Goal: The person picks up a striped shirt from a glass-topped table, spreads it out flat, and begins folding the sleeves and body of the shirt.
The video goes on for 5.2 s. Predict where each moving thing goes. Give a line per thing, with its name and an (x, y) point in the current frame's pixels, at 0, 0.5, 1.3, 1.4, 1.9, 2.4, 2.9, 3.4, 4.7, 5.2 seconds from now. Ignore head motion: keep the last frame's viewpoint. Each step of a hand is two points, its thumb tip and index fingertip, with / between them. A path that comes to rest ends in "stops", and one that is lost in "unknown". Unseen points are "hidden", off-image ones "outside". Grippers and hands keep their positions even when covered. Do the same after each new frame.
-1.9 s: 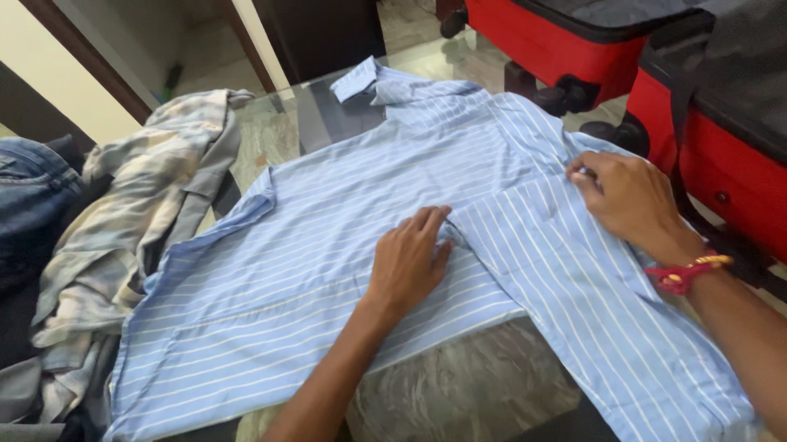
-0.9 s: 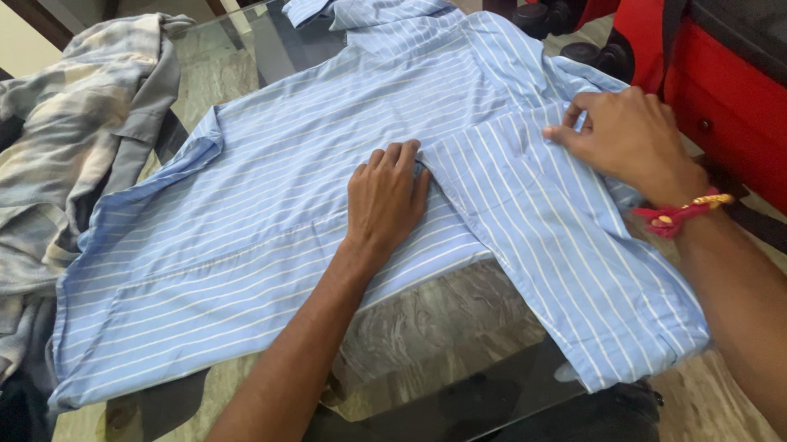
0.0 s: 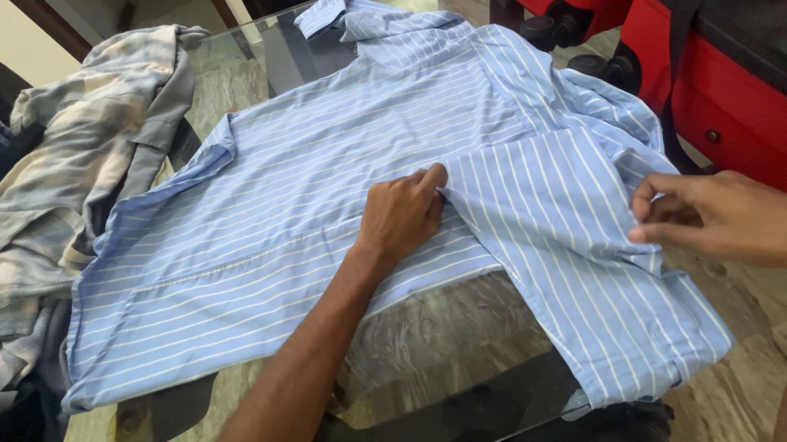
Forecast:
left hand: (436, 194)/(436, 183) (431, 198)/(434, 172) (453, 201)/(446, 198) (455, 190)/(437, 202) (460, 200)/(435, 198) (443, 181)/(427, 159) (442, 189)/(423, 172) (419, 180)/(395, 149) (497, 255)/(486, 198) (493, 293)/(492, 271)
right hand: (630, 238)/(645, 226) (618, 231)/(626, 203) (549, 159)/(563, 131) (551, 164)/(571, 126) (549, 154)/(565, 129) (549, 144)/(558, 126) (560, 122)/(563, 104) (497, 197)/(479, 147) (539, 161)/(540, 146) (524, 172)/(519, 162)

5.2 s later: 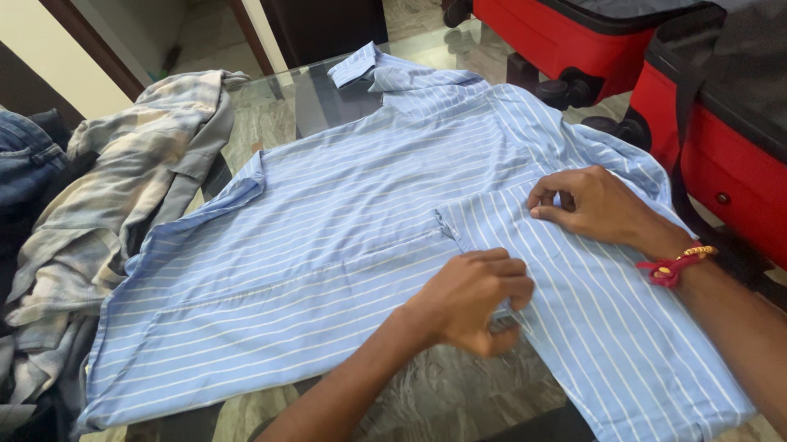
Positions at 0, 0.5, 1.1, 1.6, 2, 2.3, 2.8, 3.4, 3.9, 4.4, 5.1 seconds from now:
left hand: (505, 330)/(504, 308) (552, 348)/(565, 331) (544, 310)/(565, 276) (521, 270)/(493, 231) (522, 267)/(492, 224) (525, 266)/(491, 216) (527, 283)/(514, 229) (506, 278)/(501, 250) (500, 291)/(518, 259) (494, 302)/(516, 287) (499, 283)/(519, 247)
right hand: (536, 216)/(531, 206) (535, 212)/(531, 203) (725, 286)/(727, 285) (683, 351)/(700, 340) (732, 413)/(727, 395) (747, 389)/(726, 384) (638, 195)/(606, 137) (563, 185)/(561, 126) (553, 211)/(531, 202) (547, 128)/(543, 117) (620, 245)/(629, 229)

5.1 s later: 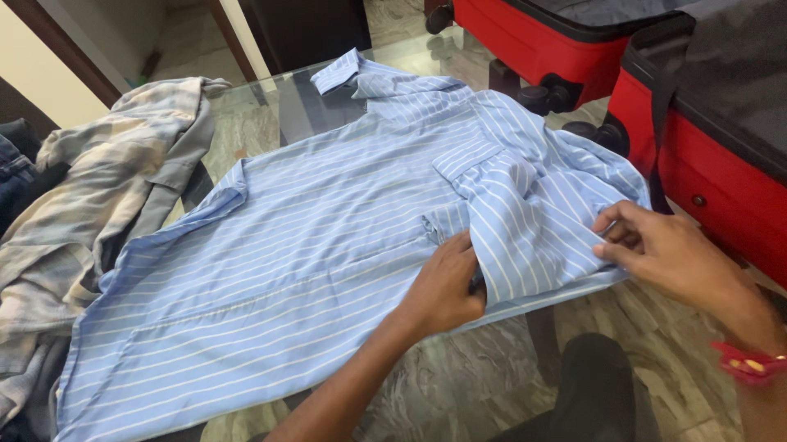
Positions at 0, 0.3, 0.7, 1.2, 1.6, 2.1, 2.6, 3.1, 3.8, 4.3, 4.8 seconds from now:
left hand: (478, 287)/(495, 252) (478, 287)/(499, 253) (482, 244)/(472, 208) (489, 267)/(452, 191) (495, 269)/(438, 182) (491, 277)/(469, 207) (501, 287)/(496, 230) (507, 276)/(519, 238) (507, 289)/(539, 259) (503, 273)/(496, 226) (491, 259)/(450, 212)
right hand: (592, 248)/(601, 233) (608, 257)/(620, 245) (579, 189)/(583, 172) (478, 174)/(491, 145) (479, 158)/(490, 142) (479, 143)/(493, 124) (482, 134)/(489, 135) (493, 173)/(506, 164) (449, 147)/(443, 95) (464, 168)/(458, 147) (504, 188)/(495, 165)

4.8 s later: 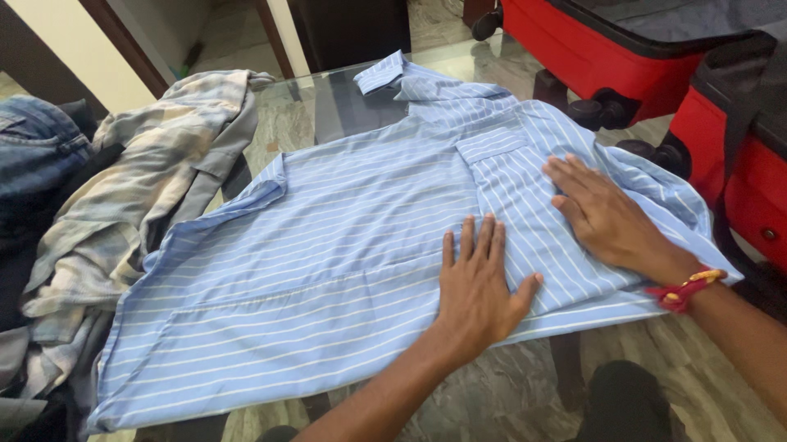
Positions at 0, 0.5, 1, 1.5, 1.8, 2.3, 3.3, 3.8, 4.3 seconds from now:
left hand: (535, 276)/(494, 221) (511, 256)/(481, 216) (510, 258)/(479, 219) (505, 257)/(475, 216) (507, 257)/(477, 217) (530, 296)/(536, 253) (530, 282)/(520, 250) (527, 260)/(504, 212) (520, 258)/(500, 214)
right hand: (555, 202)/(545, 177) (551, 173)/(550, 156) (510, 137)/(518, 129) (610, 212)/(593, 217) (596, 248)/(580, 256) (604, 257)/(588, 245) (562, 228)/(566, 198) (557, 227)/(571, 213) (525, 232)/(511, 194)

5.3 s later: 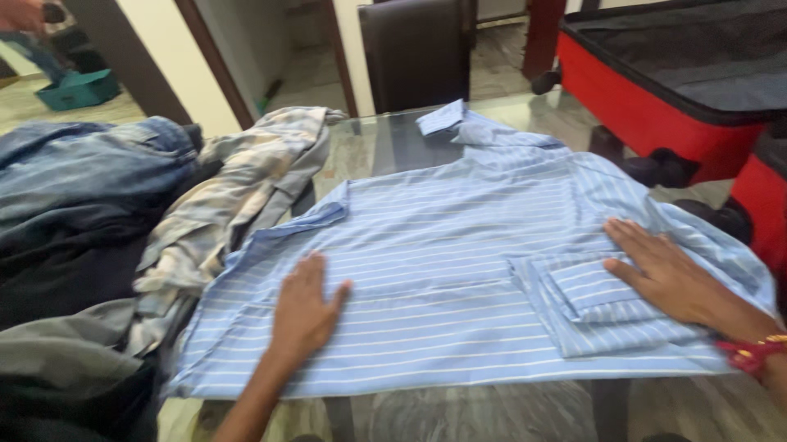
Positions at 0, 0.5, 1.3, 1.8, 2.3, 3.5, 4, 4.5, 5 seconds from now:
light blue striped shirt: (461, 255) (462, 296) (473, 310) (471, 303) (478, 302) (475, 307) (476, 315) (474, 303) (475, 316)
left hand: (351, 285)/(320, 254) (266, 360)/(217, 328) (367, 301)/(349, 276) (265, 255)/(249, 239) (300, 249)/(280, 227) (311, 230)/(286, 200) (303, 224)/(308, 218) (292, 234)/(286, 236) (281, 299)/(266, 294)
right hand: (605, 266)/(607, 225) (627, 289)/(624, 248) (523, 260)/(520, 236) (519, 251)/(515, 229) (537, 234)/(565, 204) (588, 203)/(624, 213) (603, 199)/(608, 203) (630, 199)/(622, 202) (664, 229)/(662, 227)

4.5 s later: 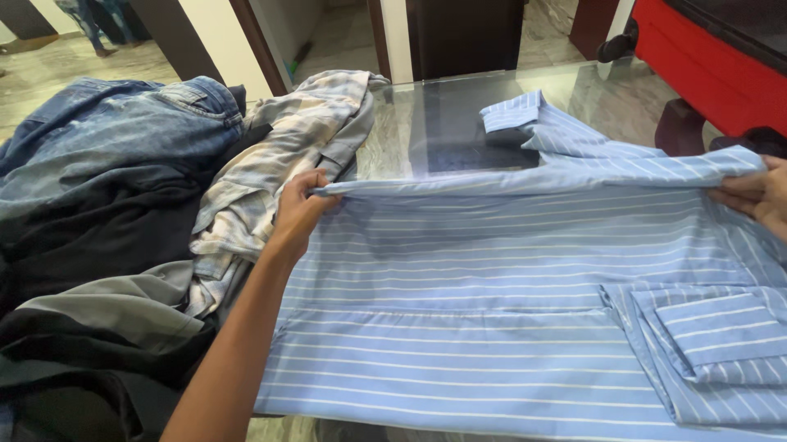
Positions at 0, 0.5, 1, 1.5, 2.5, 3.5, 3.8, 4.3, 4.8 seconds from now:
light blue striped shirt: (529, 282) (530, 295) (526, 299) (527, 296) (533, 296) (543, 302) (540, 302) (544, 300) (533, 288)
left hand: (340, 198)/(333, 200) (332, 266)/(317, 261) (317, 296)/(326, 275) (379, 289)/(371, 280) (581, 235)/(557, 239) (601, 306)/(596, 291) (509, 277)/(491, 248) (457, 269)/(429, 231) (557, 270)/(548, 225)
right hand: (717, 178)/(704, 180) (751, 213)/(747, 211) (748, 224)/(753, 221) (771, 212)/(775, 228) (763, 204)/(756, 196) (773, 215)/(766, 241) (746, 236)/(738, 227) (757, 203)/(711, 211) (660, 215)/(651, 203)

